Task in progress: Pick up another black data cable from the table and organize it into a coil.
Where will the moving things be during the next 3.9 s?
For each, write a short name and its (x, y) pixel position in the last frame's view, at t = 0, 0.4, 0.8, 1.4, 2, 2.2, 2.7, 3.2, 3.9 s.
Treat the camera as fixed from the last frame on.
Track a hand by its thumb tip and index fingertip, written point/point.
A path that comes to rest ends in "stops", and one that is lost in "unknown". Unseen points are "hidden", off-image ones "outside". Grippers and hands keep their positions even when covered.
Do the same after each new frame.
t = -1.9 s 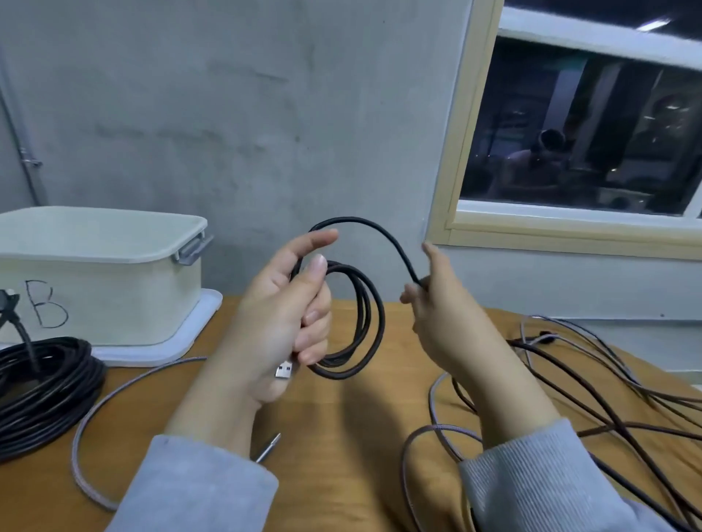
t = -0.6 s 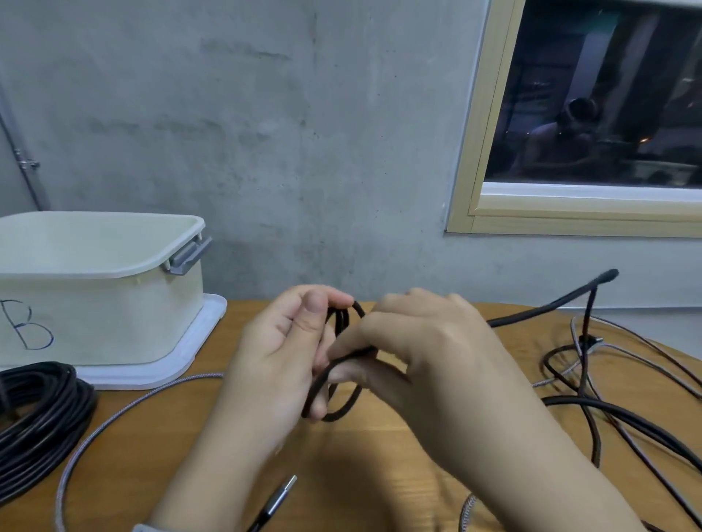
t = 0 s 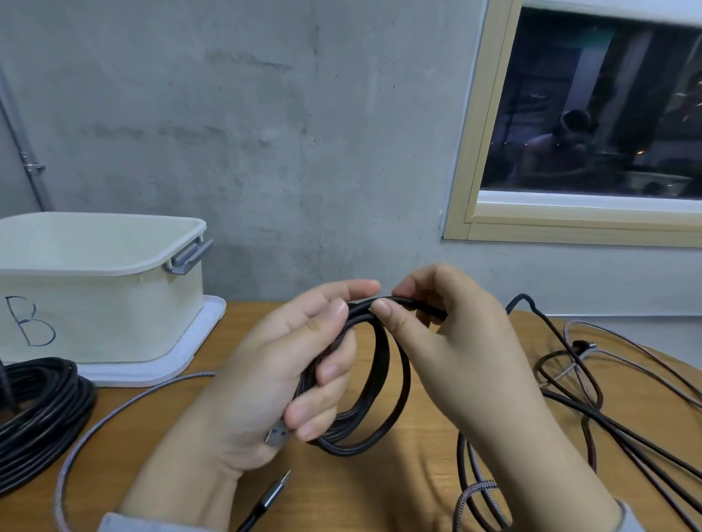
black USB data cable: (380, 351) (360, 310) (309, 279) (311, 284) (252, 264) (250, 266) (270, 281) (318, 281) (303, 319)
left hand: (342, 306)/(386, 293) (307, 263)/(326, 251) (226, 240)/(240, 228) (236, 238)/(263, 248) (177, 240)/(187, 245) (178, 244)/(186, 253) (245, 252)/(250, 247) (361, 294)/(374, 304) (238, 259)/(272, 265)
right hand: (369, 302)/(390, 302) (402, 301)/(376, 296) (419, 292)/(432, 301) (362, 318)/(385, 333) (396, 326)/(355, 300) (416, 304)/(420, 305) (347, 347)/(351, 347) (330, 367)/(337, 359) (381, 352)/(391, 355)

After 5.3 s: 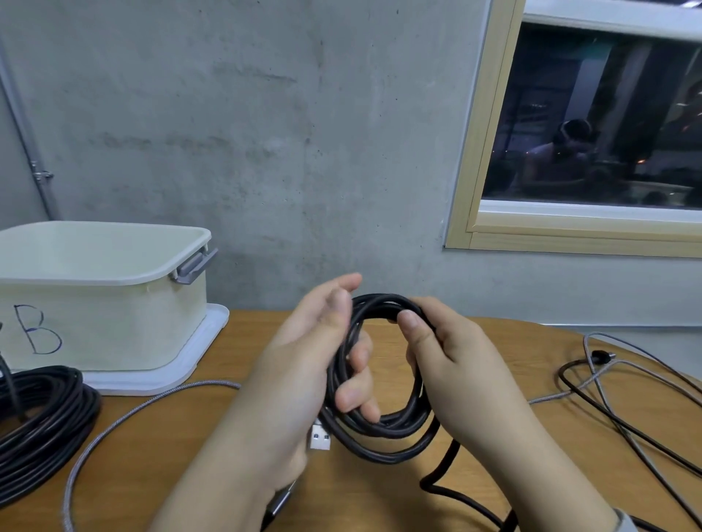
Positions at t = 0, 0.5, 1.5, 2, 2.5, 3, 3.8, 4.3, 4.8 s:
black USB data cable: (384, 309) (374, 304) (391, 328) (276, 307) (284, 303) (304, 298) (306, 301) (287, 307) (316, 313)
left hand: (352, 280)/(371, 274) (320, 283)/(357, 267) (351, 283)/(377, 272) (175, 277)/(205, 257) (201, 273)/(234, 270) (201, 275)/(228, 239) (179, 256)/(244, 235) (206, 280)/(234, 247) (340, 311)/(347, 282)
right hand: (398, 308)/(383, 324) (380, 319)/(371, 295) (436, 291)/(417, 271) (407, 347)/(408, 340) (407, 312)/(400, 317) (375, 334)/(365, 351) (416, 318)/(425, 331) (349, 378)/(337, 376) (331, 412)/(330, 386)

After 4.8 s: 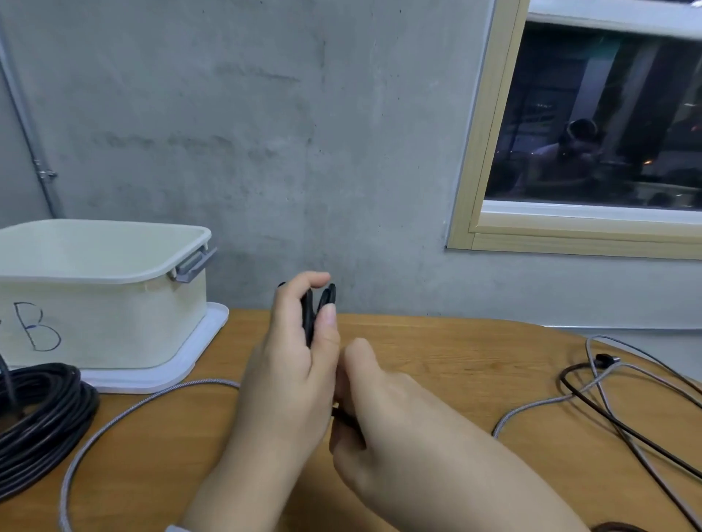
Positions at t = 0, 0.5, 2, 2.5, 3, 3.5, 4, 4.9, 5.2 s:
black USB data cable: (311, 313) (313, 285) hidden (465, 506) (399, 382) (396, 304) (342, 307) (246, 302) (354, 342)
left hand: (335, 312)/(343, 282) (381, 288)/(389, 279) unknown
right hand: (326, 413)/(326, 386) (369, 506)/(358, 409) unknown

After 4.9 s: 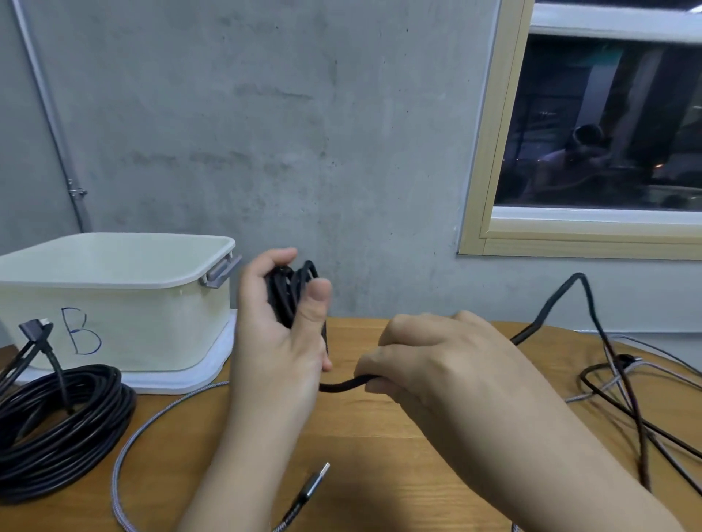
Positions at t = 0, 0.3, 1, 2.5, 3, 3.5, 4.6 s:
black USB data cable: (290, 294) (389, 327) (431, 356) (311, 317) (339, 328) (397, 391) (417, 397)
left hand: (329, 269)/(300, 248) (378, 310)/(402, 287) (416, 317)/(433, 276) (340, 297)/(321, 281) (364, 318)/(358, 291) (409, 325)/(412, 328) (441, 363)/(425, 316)
right hand: (364, 386)/(358, 407) (376, 369)/(393, 365) (442, 295)/(412, 281) unknown

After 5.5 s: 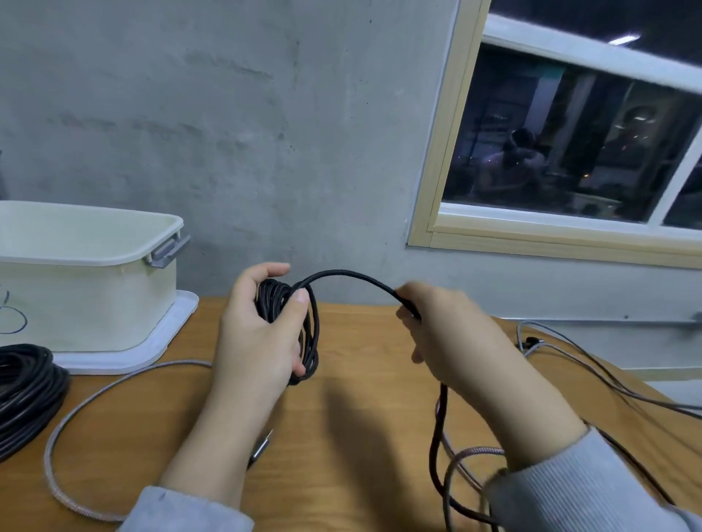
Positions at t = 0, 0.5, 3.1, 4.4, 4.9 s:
black USB data cable: (298, 318) (340, 338) (275, 309) (327, 317) (335, 330)
left hand: (297, 287)/(290, 267) (346, 304)/(346, 265) (310, 306)/(321, 275) (353, 304)/(364, 267) (348, 297)/(355, 265)
right hand: (418, 314)/(396, 300) (462, 251)/(424, 240) (314, 365)/(335, 362) (416, 291)/(409, 272) (416, 292)/(438, 246)

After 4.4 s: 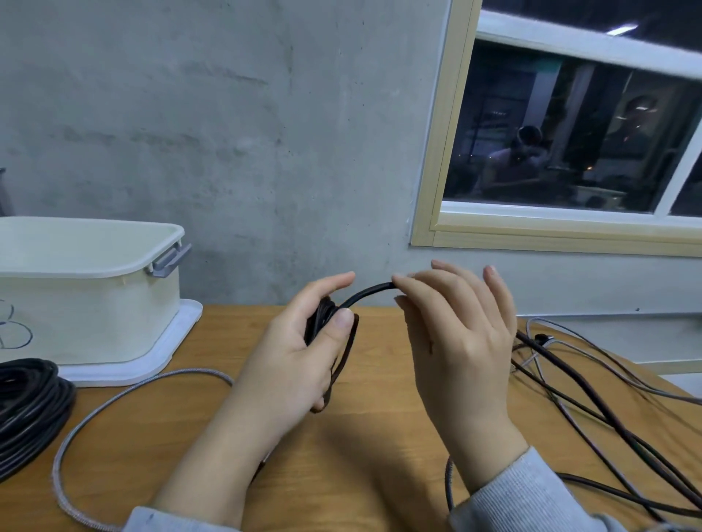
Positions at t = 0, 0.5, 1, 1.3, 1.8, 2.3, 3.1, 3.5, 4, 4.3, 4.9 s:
black USB data cable: (327, 320) (335, 333) (337, 347) (337, 357) (282, 321) (234, 315) (275, 304) (333, 327) (321, 335) (359, 352) (533, 485)
left hand: (352, 306)/(363, 269) (347, 299)/(353, 266) (331, 301)/(349, 266) (347, 336)/(358, 274) (229, 283)/(228, 271) (197, 256)/(183, 253) (324, 312)/(336, 267) (381, 350)/(377, 298) (358, 339)/(360, 298) (393, 356)/(396, 317) (599, 531)/(622, 404)
right hand: (417, 290)/(408, 272) (418, 291)/(438, 244) (380, 291)/(385, 292) (359, 300)/(369, 318) (323, 354)/(302, 330) (316, 371)/(302, 363) (339, 346)/(342, 348) (358, 330)/(355, 321) (353, 331)/(353, 320) (408, 348)/(409, 340) (627, 389)/(628, 379)

